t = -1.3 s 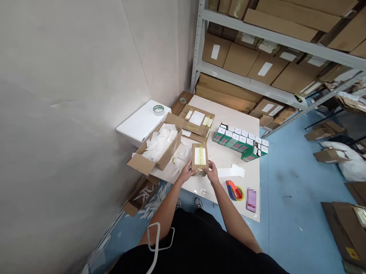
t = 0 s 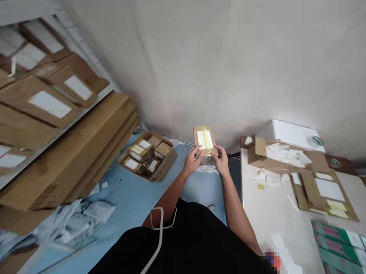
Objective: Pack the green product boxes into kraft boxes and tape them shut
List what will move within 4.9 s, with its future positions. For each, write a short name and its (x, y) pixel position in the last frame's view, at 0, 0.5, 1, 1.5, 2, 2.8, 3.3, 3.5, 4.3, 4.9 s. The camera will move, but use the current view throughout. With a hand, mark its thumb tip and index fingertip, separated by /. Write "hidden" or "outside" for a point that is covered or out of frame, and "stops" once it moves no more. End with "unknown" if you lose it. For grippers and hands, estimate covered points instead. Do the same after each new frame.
small taped kraft box with white label: (205, 143) (165, 152) (157, 150) (163, 147) (163, 147) hidden hidden hidden hidden hidden
orange and blue tape dispenser with yellow tape: (273, 261) (273, 261) (273, 261) (273, 261) (273, 261) (273, 261) (272, 257) (260, 253) (286, 237) (315, 219)
left hand: (202, 154)/(201, 146) (146, 150)/(145, 146) (144, 149)/(143, 144) (196, 143)/(197, 136) (286, 184)/(287, 177) (335, 207)/(339, 205) (309, 222)/(313, 223) (289, 211)/(291, 213) (293, 221)/(292, 219) (365, 219)/(363, 223)
right hand: (211, 153)/(213, 146) (153, 144)/(153, 139) (155, 139)/(159, 133) (206, 144)/(209, 137) (285, 198)/(288, 195) (341, 233)/(348, 237) (290, 254)/(298, 265) (263, 252)/(267, 253) unknown

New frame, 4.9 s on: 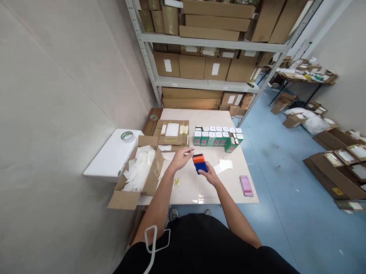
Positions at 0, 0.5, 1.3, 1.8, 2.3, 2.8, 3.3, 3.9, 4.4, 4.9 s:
orange and blue tape dispenser with yellow tape: (200, 163) (180, 157) (165, 162) (162, 164) (161, 166) (160, 169) (163, 168) (164, 171) (156, 161) (126, 164)
left hand: (193, 153)/(196, 151) (166, 160)/(169, 159) (145, 171)/(150, 172) (145, 172)/(146, 173) (145, 170)/(147, 174) (142, 169)/(145, 173) (140, 166)/(143, 169) (131, 162)/(134, 164) (120, 177)/(109, 168) (56, 197)/(48, 189)
right hand: (199, 170)/(199, 164) (175, 167)/(177, 160) (163, 169)/(166, 167) (163, 172)/(164, 171) (161, 175)/(164, 173) (158, 181)/(161, 173) (157, 180)/(161, 169) (158, 181)/(161, 169) (152, 169)/(156, 159) (124, 172)/(127, 167)

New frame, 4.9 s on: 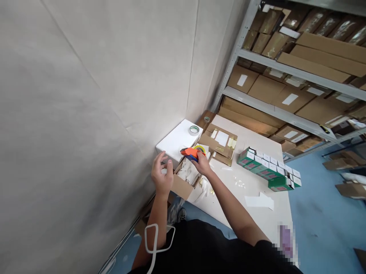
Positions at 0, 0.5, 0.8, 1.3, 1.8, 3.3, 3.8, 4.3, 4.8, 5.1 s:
orange and blue tape dispenser with yellow tape: (193, 153) (176, 148) (177, 145) stops
green product box with white top: (280, 184) (280, 184) (280, 184) (280, 184) (280, 184) (275, 183) (254, 180) (234, 188) stops
left hand: (170, 161)/(165, 152) (153, 164)/(150, 156) (178, 154)/(176, 147) (237, 162)/(239, 156) (268, 177)/(269, 173) (276, 187)/(278, 181) (255, 187)/(257, 179) (236, 190)/(235, 182) (232, 187)/(233, 178) (234, 194)/(236, 180)
right hand: (192, 160)/(193, 156) (175, 153)/(176, 147) (189, 151)/(189, 143) (241, 172)/(241, 167) (275, 186)/(273, 182) (280, 188)/(278, 181) (258, 187)/(255, 179) (239, 193)/(238, 186) (237, 192)/(240, 188) (237, 191)/(242, 186)

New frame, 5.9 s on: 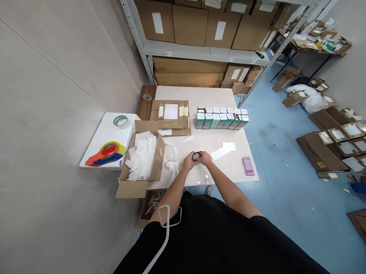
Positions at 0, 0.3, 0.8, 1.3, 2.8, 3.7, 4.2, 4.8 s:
pale blue tumbler with steel rim: (196, 156) (196, 157) (197, 156) (210, 146) (219, 143) (227, 142) (237, 148) (239, 147)
left hand: (197, 163)/(196, 152) (198, 163)/(195, 152) (198, 163)/(194, 153) (196, 165)/(191, 149) (227, 135)/(203, 111) (234, 137)/(218, 117) (241, 146)/(228, 130) (242, 147)/(229, 131)
right hand: (197, 159)/(199, 156) (196, 162)/(198, 157) (196, 160)/(199, 155) (210, 135)/(209, 128) (217, 155)/(224, 124) (230, 149)/(230, 136) (239, 166)/(240, 163) (241, 166)/(241, 162)

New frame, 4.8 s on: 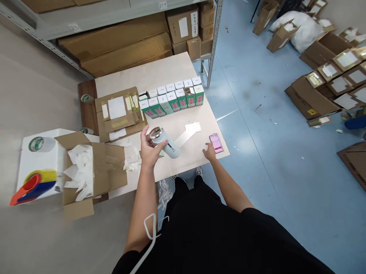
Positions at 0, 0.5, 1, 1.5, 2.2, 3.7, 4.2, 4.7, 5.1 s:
green product box with white top: (154, 155) (154, 155) (154, 155) (154, 155) (154, 155) (140, 143) (132, 144) stops
pale blue tumbler with steel rim: (165, 142) (164, 141) (139, 152) (125, 157) (140, 154) hidden hidden hidden hidden
left hand: (167, 141)/(149, 125) (168, 138)/(145, 124) (134, 146)/(111, 132) (115, 157)/(108, 145) (142, 157)/(142, 147) (133, 146)/(129, 141) (121, 150)/(119, 143) (10, 189)/(5, 181) outside
right hand: (204, 150)/(205, 145) (165, 154)/(166, 137) (144, 166)/(142, 147) (140, 162)/(138, 147) (159, 158)/(156, 151) (135, 145)/(135, 139) (130, 148)/(130, 140) (80, 172)/(84, 172) (46, 195)/(39, 193)

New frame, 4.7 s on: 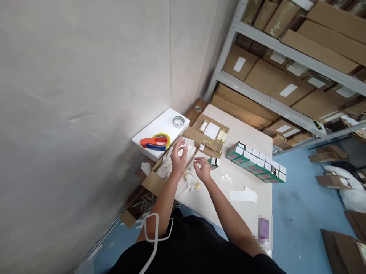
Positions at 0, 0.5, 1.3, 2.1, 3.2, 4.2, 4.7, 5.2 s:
orange and blue tape dispenser with yellow tape: (156, 142) (155, 143) (219, 166) (254, 225) (255, 215) hidden hidden hidden
flattened kraft box with label and tape: (212, 133) (212, 133) (212, 133) (212, 133) (212, 133) (209, 134) (212, 132) (233, 133)
left hand: (185, 147)/(183, 139) (134, 159)/(130, 151) (199, 151)/(196, 142) (258, 188)/(252, 180) (210, 137)/(210, 136) (202, 138)/(200, 137) (205, 131)/(204, 127) (231, 128)/(229, 127)
right hand: (194, 162)/(192, 161) (156, 150)/(154, 145) (214, 174)/(216, 171) (243, 225)/(243, 221) (225, 166)/(223, 162) (210, 153)/(209, 147) (211, 147)/(212, 144) (234, 138)/(231, 138)

